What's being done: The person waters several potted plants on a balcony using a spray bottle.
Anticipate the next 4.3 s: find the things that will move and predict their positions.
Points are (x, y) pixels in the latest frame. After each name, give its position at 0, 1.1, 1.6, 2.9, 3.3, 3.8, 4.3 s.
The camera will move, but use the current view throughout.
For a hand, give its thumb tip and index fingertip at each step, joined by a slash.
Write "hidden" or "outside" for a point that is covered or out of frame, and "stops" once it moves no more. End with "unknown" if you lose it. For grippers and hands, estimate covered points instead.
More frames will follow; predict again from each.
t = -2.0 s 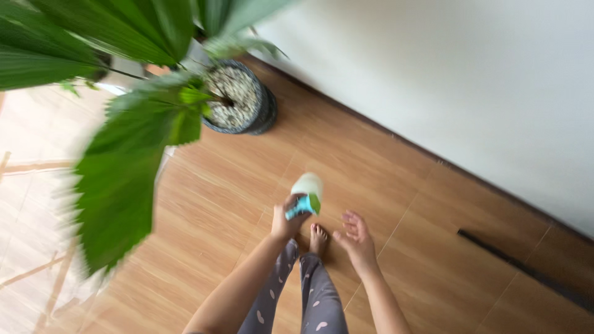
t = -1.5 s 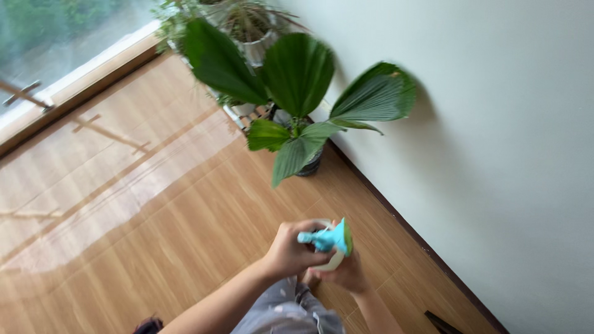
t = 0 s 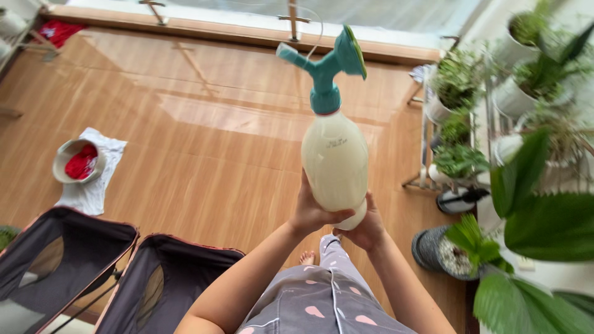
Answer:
white plastic bottle with teal sprinkler nozzle: (334, 148) (371, 51) outside outside outside outside outside
left hand: (348, 213)/(320, 158) (378, 93)/(346, 50) (368, 25)/outside outside outside outside outside
right hand: (370, 188)/(336, 190) outside outside (478, 14)/(497, 16) outside/(510, 0) outside/(516, 0) outside

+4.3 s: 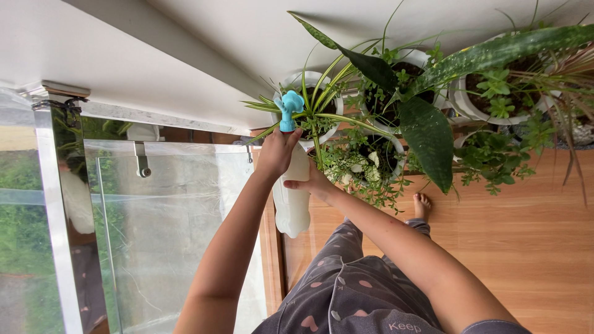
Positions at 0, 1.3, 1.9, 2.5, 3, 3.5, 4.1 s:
white plastic bottle with teal sprinkler nozzle: (291, 172) (278, 179) (296, 164) (281, 162) (289, 161) (294, 154) (287, 165)
left hand: (299, 130)/(287, 137) (292, 130)/(284, 136) (310, 115)/(308, 114) (297, 108)/(288, 112) (300, 112)/(283, 127) (300, 117)/(284, 126) (302, 117)/(283, 130)
right hand: (286, 184)/(290, 154) (274, 173)/(278, 171) (295, 154)/(299, 152) (285, 143)/(281, 154) (285, 168)/(287, 140) (285, 175)/(297, 136) (283, 169)/(283, 149)

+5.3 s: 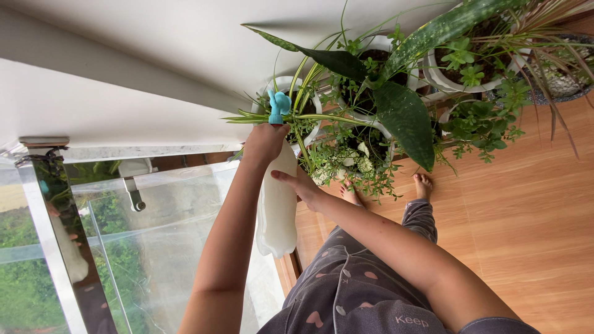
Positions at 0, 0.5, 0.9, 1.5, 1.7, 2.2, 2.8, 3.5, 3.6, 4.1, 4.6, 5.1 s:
white plastic bottle with teal sprinkler nozzle: (278, 181) (272, 162) (273, 169) (258, 172) (258, 181) (276, 187) (280, 176) (276, 180) (277, 182) (278, 179) stops
left hand: (288, 126)/(277, 137) (277, 110)/(265, 126) (272, 118)/(261, 135) (256, 119)/(245, 140) (255, 130)/(244, 148) (278, 140)/(265, 156) (278, 134)/(265, 147) (263, 150)/(254, 138) (263, 150)/(257, 140) (268, 151)/(258, 147) (266, 149)/(262, 144) (271, 144)/(265, 147)
right hand: (274, 173)/(276, 166) (264, 163)/(267, 147) (263, 174)/(267, 152) (248, 175)/(251, 155) (249, 186)/(249, 164) (269, 193)/(270, 170) (279, 183)/(291, 154) (220, 134)/(238, 133) (222, 134)/(238, 134) (241, 140)/(248, 137) (244, 131)/(249, 124) (229, 135)/(236, 134)

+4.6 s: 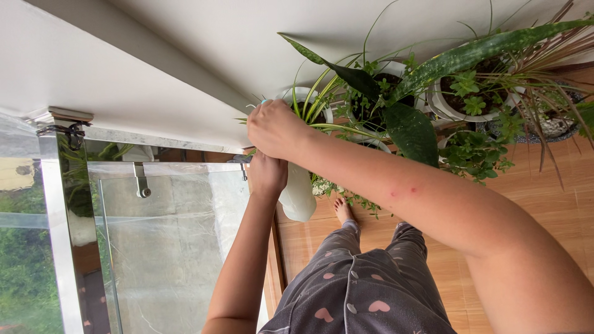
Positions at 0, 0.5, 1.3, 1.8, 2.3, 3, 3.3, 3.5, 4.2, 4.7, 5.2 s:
white plastic bottle with teal sprinkler nozzle: (293, 176) (293, 174) (286, 177) (284, 180) (280, 180) (287, 177) (290, 168) (302, 162) (353, 145) (358, 139) (348, 140)
left hand: (283, 149)/(278, 144) (288, 144)/(280, 147) (292, 133)/(280, 147) (296, 129)/(286, 141) (291, 128)/(280, 139) (285, 135)/(275, 150) (285, 131)/(278, 138) (306, 126)/(294, 131) (399, 105)/(369, 109) (406, 96)/(378, 104) (392, 92)/(365, 100)
right hand: (267, 128)/(273, 122) (258, 128)/(264, 127) (305, 170)/(288, 185) (306, 169)/(286, 187) (302, 168)/(284, 186) (302, 166)/(290, 186) (302, 153)/(299, 172) (317, 149)/(301, 164) (374, 146)/(351, 144) (383, 140)/(351, 147) (373, 138)/(341, 154)

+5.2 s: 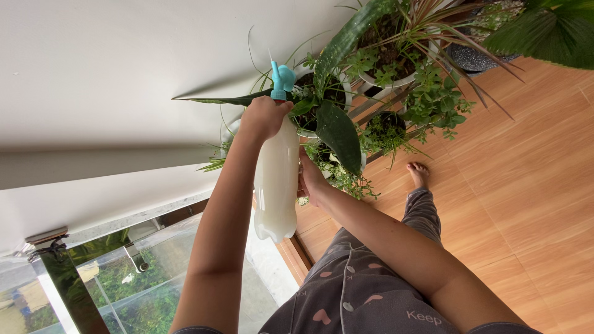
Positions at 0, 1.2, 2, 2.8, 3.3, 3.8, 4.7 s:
white plastic bottle with teal sprinkler nozzle: (278, 160) (296, 152) (289, 155) (280, 121) (284, 110) (280, 106) (293, 90)
left hand: (292, 104)/(276, 119) (306, 94)/(291, 107) (285, 108)/(273, 125) (265, 79)/(256, 88) (261, 69)/(254, 78) (255, 70)/(251, 70) (270, 51)/(263, 57)
right hand: (302, 147)/(284, 172) (320, 143)/(303, 166) (308, 145)/(293, 158) (324, 168)/(324, 184) (316, 169)/(308, 182) (322, 173)/(310, 170) (353, 148)/(338, 146)

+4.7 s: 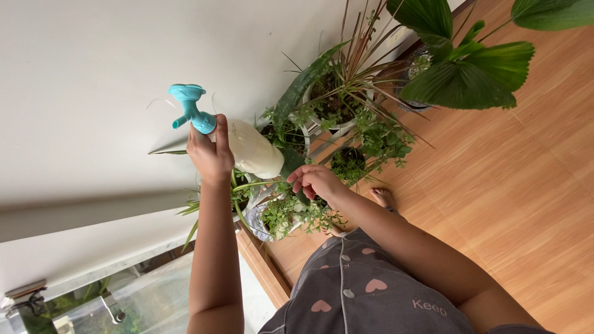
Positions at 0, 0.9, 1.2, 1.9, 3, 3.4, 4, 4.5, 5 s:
white plastic bottle with teal sprinkler nozzle: (242, 142) (254, 159) (280, 129) (334, 140) (327, 149) (341, 152) (333, 135) (334, 161) (348, 143)
left hand: (220, 115)/(216, 119) (241, 122)/(233, 136) (278, 87)/(263, 97) (344, 84)/(331, 103) (330, 98)/(320, 115) (350, 102)/(338, 117) (337, 84)/(325, 100) (336, 109)/(326, 126) (352, 92)/(339, 111)
right hand: (305, 183)/(292, 182) (311, 170)/(300, 171) (310, 150)/(300, 141) (351, 159)/(341, 163) (346, 167)/(339, 174) (357, 173)/(351, 181) (353, 154)/(347, 164) (352, 176)/(344, 182) (367, 159)/(360, 168)

